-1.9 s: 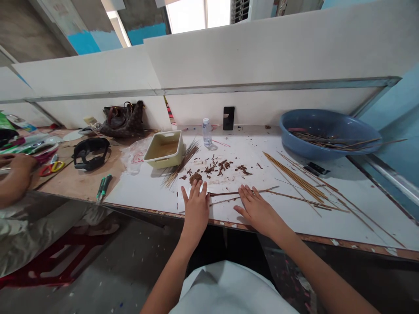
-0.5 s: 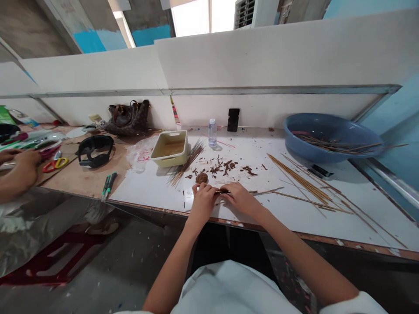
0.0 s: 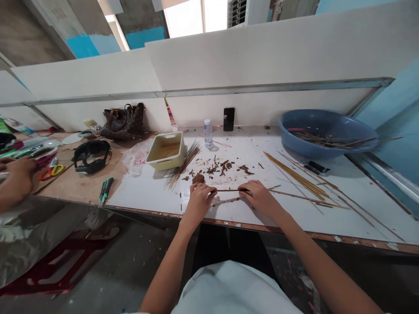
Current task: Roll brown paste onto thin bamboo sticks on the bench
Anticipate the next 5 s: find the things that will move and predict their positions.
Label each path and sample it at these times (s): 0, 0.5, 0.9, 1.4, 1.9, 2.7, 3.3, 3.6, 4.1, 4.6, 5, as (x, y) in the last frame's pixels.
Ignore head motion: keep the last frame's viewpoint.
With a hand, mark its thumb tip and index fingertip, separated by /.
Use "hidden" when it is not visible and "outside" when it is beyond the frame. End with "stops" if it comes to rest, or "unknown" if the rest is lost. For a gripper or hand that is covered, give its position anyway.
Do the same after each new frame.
thin paste-coated bamboo stick: (227, 190) (231, 186) (237, 181) (236, 185) (232, 193) (231, 190) stops
left hand: (215, 192)/(217, 190) (221, 188)/(223, 188) (213, 179)/(215, 180) (223, 170)/(228, 163) (215, 197)/(220, 189) (242, 215)/(247, 199) (234, 194)/(235, 184) (235, 198)/(235, 187) stops
right hand: (240, 192)/(237, 191) (247, 189)/(242, 188) (263, 183)/(257, 182) (257, 187)/(252, 185) (248, 189)/(244, 186) (259, 189)/(257, 190) (250, 188)/(247, 190) (250, 189)/(247, 191) (251, 188)/(248, 190) (247, 189)/(245, 190) (248, 191)/(244, 182)

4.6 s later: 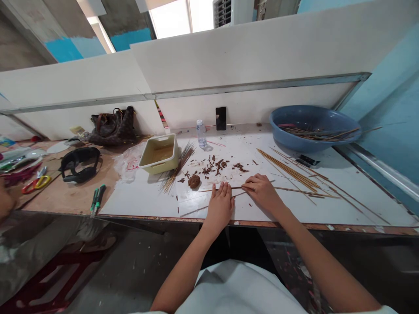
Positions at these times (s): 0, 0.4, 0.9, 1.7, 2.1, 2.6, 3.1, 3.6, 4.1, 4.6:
left hand: (233, 198)/(232, 186) (233, 198)/(232, 186) (234, 196)/(231, 183) (234, 198)/(230, 185) (234, 193)/(235, 183) (243, 187)/(243, 188) (242, 187)/(242, 190) (243, 187)/(243, 188) (243, 188)/(243, 190) (242, 190)/(242, 191)
right hand: (243, 187)/(242, 189) (245, 189)/(240, 180) (237, 198)/(238, 180) (249, 188)/(245, 184) (247, 187)/(245, 189) (247, 187)/(245, 189) (246, 188)/(244, 190) (247, 189)/(245, 188) (247, 189)/(244, 190) (248, 192)/(242, 189)

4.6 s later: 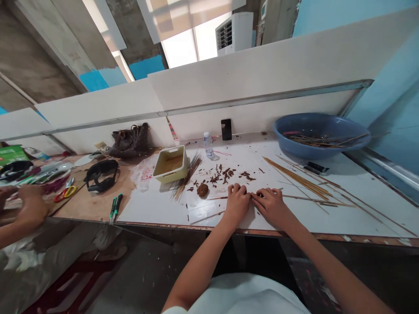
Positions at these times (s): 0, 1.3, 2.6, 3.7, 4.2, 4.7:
left hand: (250, 198)/(250, 198) (241, 215)/(238, 199) (237, 208)/(234, 192) (238, 211)/(233, 195) stops
right hand: (256, 200)/(250, 196) (235, 218)/(239, 199) (236, 207)/(241, 192) (238, 212)/(240, 194) stops

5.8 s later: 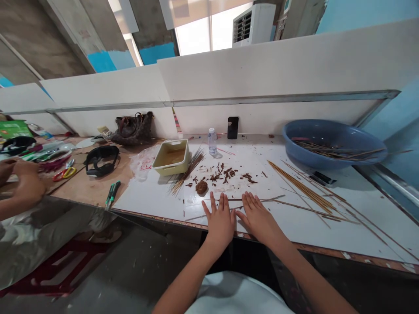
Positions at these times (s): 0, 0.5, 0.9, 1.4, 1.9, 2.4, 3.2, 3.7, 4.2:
thin paste-coated bamboo stick: (236, 200) (238, 203) (243, 202) (243, 202) (246, 207) (251, 211) (253, 209) (257, 203) (258, 200)
left hand: (233, 210)/(227, 195) (235, 217)/(229, 200) (243, 213)/(239, 198) (237, 211)/(237, 198) (251, 214)/(249, 209) (253, 214)/(250, 215) (251, 213)/(249, 214) (242, 206)/(241, 208) (238, 204)/(237, 199)
right hand: (236, 214)/(241, 196) (246, 218)/(250, 196) (272, 203)/(268, 201) (274, 203)/(269, 205) (267, 207)/(265, 209) (266, 208)/(264, 212) (270, 210)/(262, 212) (284, 204)/(277, 205) (294, 201)/(285, 202)

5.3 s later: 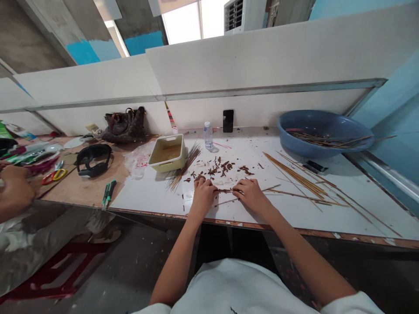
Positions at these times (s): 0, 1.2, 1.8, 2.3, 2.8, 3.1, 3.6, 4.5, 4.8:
left hand: (218, 191)/(218, 192) (219, 196)/(220, 197) (223, 199)/(223, 199) (225, 200)/(224, 200) (225, 194)/(225, 195) (224, 194)/(225, 190) (221, 193)/(222, 193) stops
right hand: (234, 190)/(233, 192) (244, 193)/(238, 195) (240, 196)/(235, 198) (234, 197)/(231, 199) (230, 195)/(226, 190) (228, 194)/(224, 191) (227, 195)/(223, 192) (222, 197)/(216, 189) (227, 197)/(217, 193)

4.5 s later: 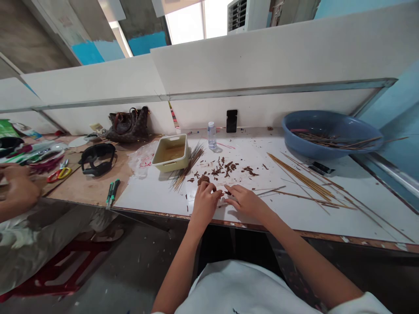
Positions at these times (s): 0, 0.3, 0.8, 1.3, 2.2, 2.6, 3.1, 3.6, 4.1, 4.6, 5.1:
small strip of brown paste: (226, 192) (224, 192) (225, 193) (220, 182) (215, 195) (214, 191) (211, 199) (206, 202) (206, 202) (204, 202) (200, 190)
left hand: (221, 193)/(222, 195) (223, 193)/(224, 194) (221, 193)/(222, 194) (197, 182)/(213, 166) (201, 179)/(210, 160) (201, 182)/(209, 162) (198, 186)/(202, 167) (194, 186)/(199, 167) (195, 186)/(205, 169) (195, 190)/(201, 177) (190, 184)/(197, 171)
right hand: (226, 198)/(220, 189) (231, 197)/(221, 193) (227, 196)/(224, 193) (226, 192)/(217, 180) (212, 215)/(220, 179) (212, 203)/(223, 173) (207, 217)/(214, 184) (205, 230)/(212, 193) (206, 224)/(212, 188) (225, 193)/(220, 175) (248, 165)/(251, 165)

